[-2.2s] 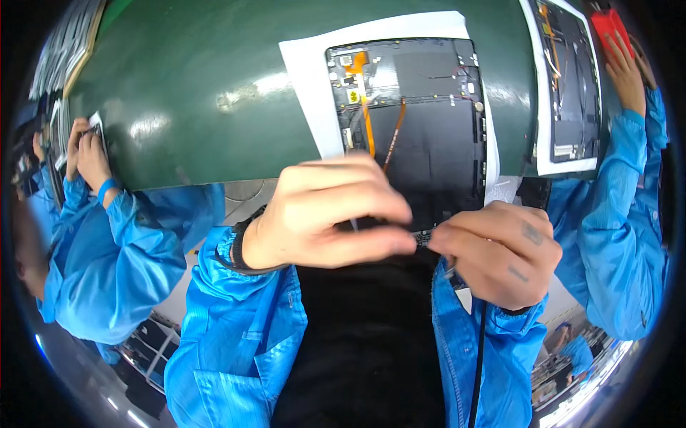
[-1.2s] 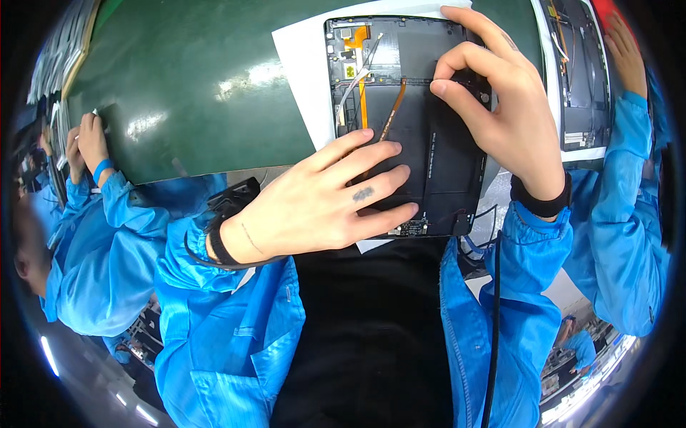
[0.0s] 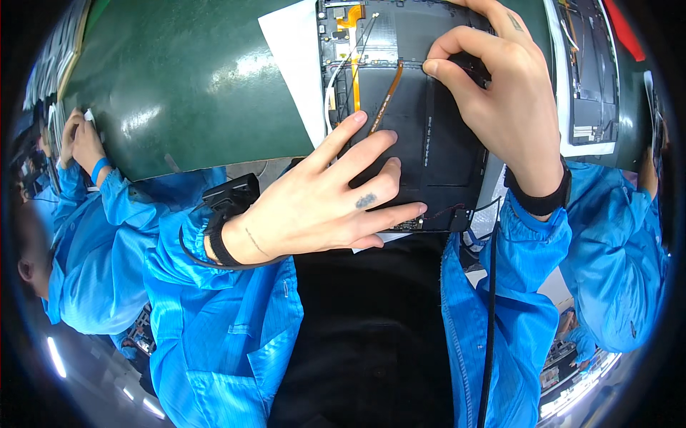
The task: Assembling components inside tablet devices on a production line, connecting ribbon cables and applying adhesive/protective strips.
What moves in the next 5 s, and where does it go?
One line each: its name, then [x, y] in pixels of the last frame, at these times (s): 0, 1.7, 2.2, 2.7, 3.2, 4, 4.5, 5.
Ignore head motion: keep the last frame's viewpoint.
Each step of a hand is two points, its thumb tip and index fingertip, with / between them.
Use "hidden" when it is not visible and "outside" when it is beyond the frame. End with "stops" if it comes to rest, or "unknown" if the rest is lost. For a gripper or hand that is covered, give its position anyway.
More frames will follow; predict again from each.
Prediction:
white backing strip: hidden hidden hidden hidden [336, 108] [336, 108] [340, 36] [392, 219]
left hand: [371, 244]/[418, 212] [386, 235]/[412, 189] [408, 179]/[424, 127] [399, 141]/[417, 95] [297, 122]/[285, 108] [301, 68]/[282, 32] [331, 64]/[314, 45] [365, 218]/[366, 187]
right hand: [450, 66]/[455, 57] [448, 73]/[451, 62] [448, 71]/[453, 57] [453, 44]/[447, 29] [438, 63]/[441, 34] [381, 131]/[390, 111] [371, 138]/[379, 119] [406, 208]/[404, 186]

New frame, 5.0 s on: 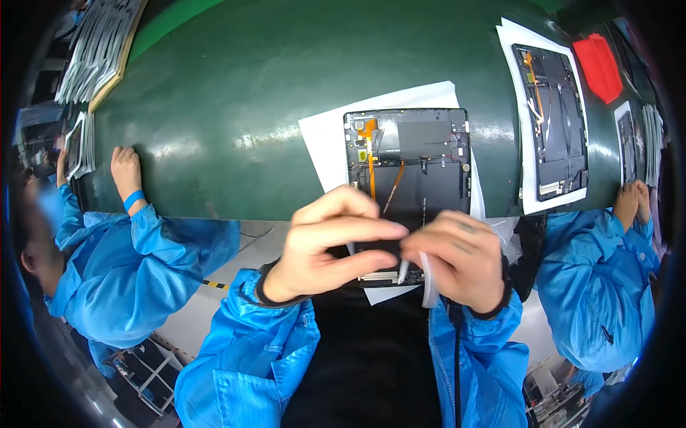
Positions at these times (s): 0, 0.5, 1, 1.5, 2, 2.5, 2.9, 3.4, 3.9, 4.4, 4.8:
black tablet chassis: [408, 193] [412, 196] [306, 90] [136, 153] stops
white paper sheet: [392, 184] [398, 185] [307, 99] [146, 151] stops
black tablet chassis: [553, 121] [553, 121] [553, 121] [553, 121] [559, 125] [475, 142] [422, 196] [421, 188] stops
white paper sheet: [547, 120] [547, 120] [547, 120] [548, 121] [546, 115] [455, 142] [419, 187] [418, 179] stops
copper ribbon cable: hidden hidden hidden [551, 120] [551, 120] [551, 120] [551, 120] [410, 205] [409, 223] [415, 219] [409, 224]
thin white backing strip: hidden hidden hidden hidden hidden hidden hidden hidden [406, 222] [414, 213] [419, 218]
left hand: [388, 262]/[390, 241] [365, 254]/[360, 251] [243, 128]/[257, 128] [182, 151]/[163, 138] [396, 218]/[401, 186] [441, 188]/[431, 135] [378, 236]/[378, 198] [391, 240]/[405, 233] [398, 243]/[406, 238] [402, 241]/[415, 231] [394, 248]/[406, 239]
right hand: [415, 257]/[414, 241] [519, 250]/[529, 235] [546, 224]/[554, 214] [533, 214]/[539, 198] [556, 208]/[555, 208] [440, 268]/[446, 261] [439, 180]/[442, 165] [428, 193]/[429, 184] [423, 236]/[426, 221] [425, 234]/[427, 222] [440, 215]/[441, 208]

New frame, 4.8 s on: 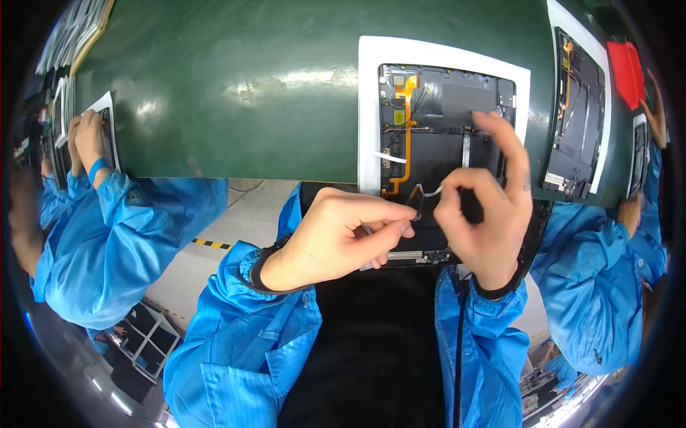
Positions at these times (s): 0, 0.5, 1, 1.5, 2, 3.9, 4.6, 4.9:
copper ribbon cable: [415, 196] [409, 198] [416, 195] [422, 174] [427, 168] [428, 167] [413, 167] [413, 167]
left hand: [397, 225]/[411, 216] [397, 229]/[404, 225] [405, 229]/[411, 205] [389, 221]/[402, 187] [387, 239]/[408, 198] [412, 205]/[437, 154] [395, 215]/[412, 171] [377, 238]/[388, 227]
right hand: [455, 192]/[459, 184] [545, 245]/[547, 236] [431, 209]/[431, 193] [456, 149]/[461, 143] [457, 140]/[461, 137] [458, 138]/[463, 125] [448, 195]/[456, 187] [447, 162]/[465, 133]

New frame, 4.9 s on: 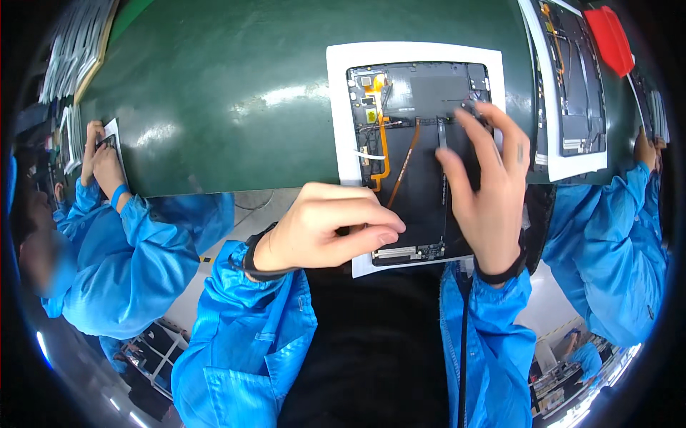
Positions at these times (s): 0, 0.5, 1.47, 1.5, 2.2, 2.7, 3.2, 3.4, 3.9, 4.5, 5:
black tablet chassis: [420, 160] [420, 160] [420, 160] [420, 160] [426, 146] [420, 140] [422, 141] [412, 134] [413, 134] [421, 146] [409, 155]
white paper sheet: [416, 154] [416, 154] [416, 154] [416, 154] [416, 154] [416, 154] [416, 154] [416, 154] [416, 154] [425, 143] [424, 152]
black ribbon cable: [444, 177] [447, 174] [442, 219] [442, 219] [457, 239] [455, 230] [440, 239] [474, 216] [502, 188] [481, 218] [435, 205]
long white backing strip: hidden hidden hidden hidden [527, 210] [553, 203] [441, 257] hidden hidden hidden hidden
left hand: [385, 234]/[395, 222] [410, 198]/[434, 207] [424, 231]/[439, 217] [424, 232]/[439, 218] [418, 244]/[431, 235] [404, 255]/[419, 248] [410, 255]/[426, 249] [350, 208]/[352, 214] [354, 340]/[347, 319] [380, 225]/[399, 220] [397, 270]/[411, 228]
right hand: [447, 154]/[458, 123] [452, 130]/[455, 118] [449, 221]/[449, 211] [450, 220]/[450, 212] [556, 201]/[557, 196] [580, 217]/[579, 213] [454, 249]/[447, 229] [470, 217]/[466, 198] [517, 182]/[523, 164] [502, 216]/[530, 208] [469, 164]/[473, 150]

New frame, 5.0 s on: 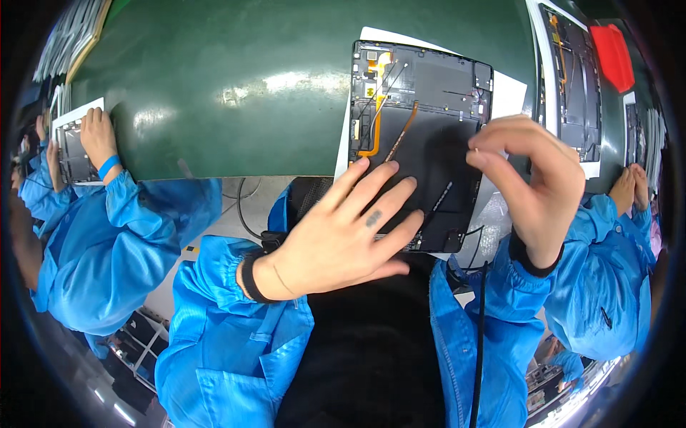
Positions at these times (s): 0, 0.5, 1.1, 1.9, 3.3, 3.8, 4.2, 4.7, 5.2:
black tablet chassis: [418, 144] [424, 144] [423, 148] [426, 157] [424, 147] [420, 147] stops
black ribbon cable: [443, 196] [436, 170] [437, 168] [439, 175] [436, 171] [431, 174] stops
white backing strip: [380, 155] [380, 155] [380, 155] [380, 155] [380, 155] [380, 155] [380, 155] [388, 109] hidden
left hand: [392, 262]/[410, 220] [380, 234]/[386, 236] [381, 231]/[411, 231] [391, 249]/[416, 219] [409, 191]/[437, 157] [418, 164]/[443, 128] [329, 131]/[338, 111] [364, 137]/[371, 116] [362, 218]/[358, 211]
right hand: [477, 158]/[483, 144] [462, 117]/[470, 108] [464, 111]/[472, 107] [464, 124]/[473, 119] [466, 123]/[471, 114] [466, 111]/[461, 79] [454, 118]/[462, 83] [456, 135]/[462, 114] [442, 228]/[440, 212]

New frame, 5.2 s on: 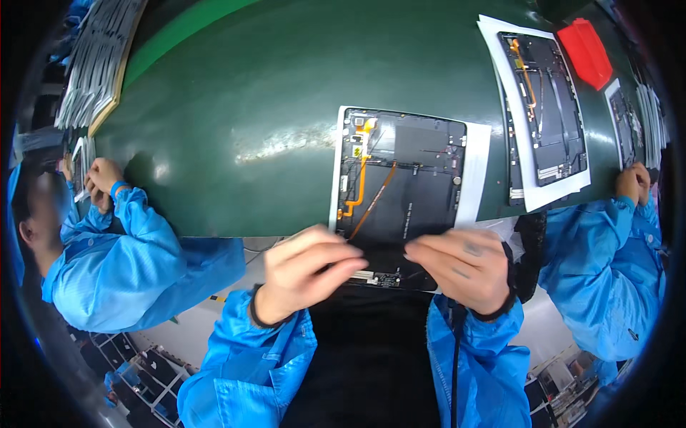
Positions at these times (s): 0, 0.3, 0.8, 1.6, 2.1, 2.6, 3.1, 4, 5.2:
black tablet chassis: [398, 198] [395, 202] [283, 147] [218, 145] stops
white paper sheet: [406, 198] [404, 203] [300, 156] [224, 153] stops
black tablet chassis: [544, 107] [544, 107] [549, 110] [433, 133] [406, 205] [407, 199] stops
white paper sheet: [537, 111] [537, 111] [540, 112] [408, 140] [394, 204] [391, 192] stops
copper ribbon cable: hidden [538, 105] [538, 105] [538, 105] [538, 105] [406, 202] [414, 229] [405, 228] [404, 221]
thin white backing strip: hidden hidden hidden hidden hidden hidden [392, 231] [447, 203] hidden
left hand: [352, 260]/[348, 255] [334, 260]/[333, 236] [231, 202]/[243, 201] [357, 228]/[349, 162] [362, 260]/[352, 209] [374, 258]/[379, 225] [387, 253]/[401, 240] [381, 257]/[398, 244] [381, 262]/[385, 230]
right hand: [425, 264]/[416, 249] [519, 265]/[528, 240] [536, 209]/[540, 194] [440, 260]/[435, 261] [420, 178]/[421, 163] [408, 183]/[408, 176] [402, 253]/[397, 240] [465, 211]/[464, 208] [420, 197]/[421, 187]

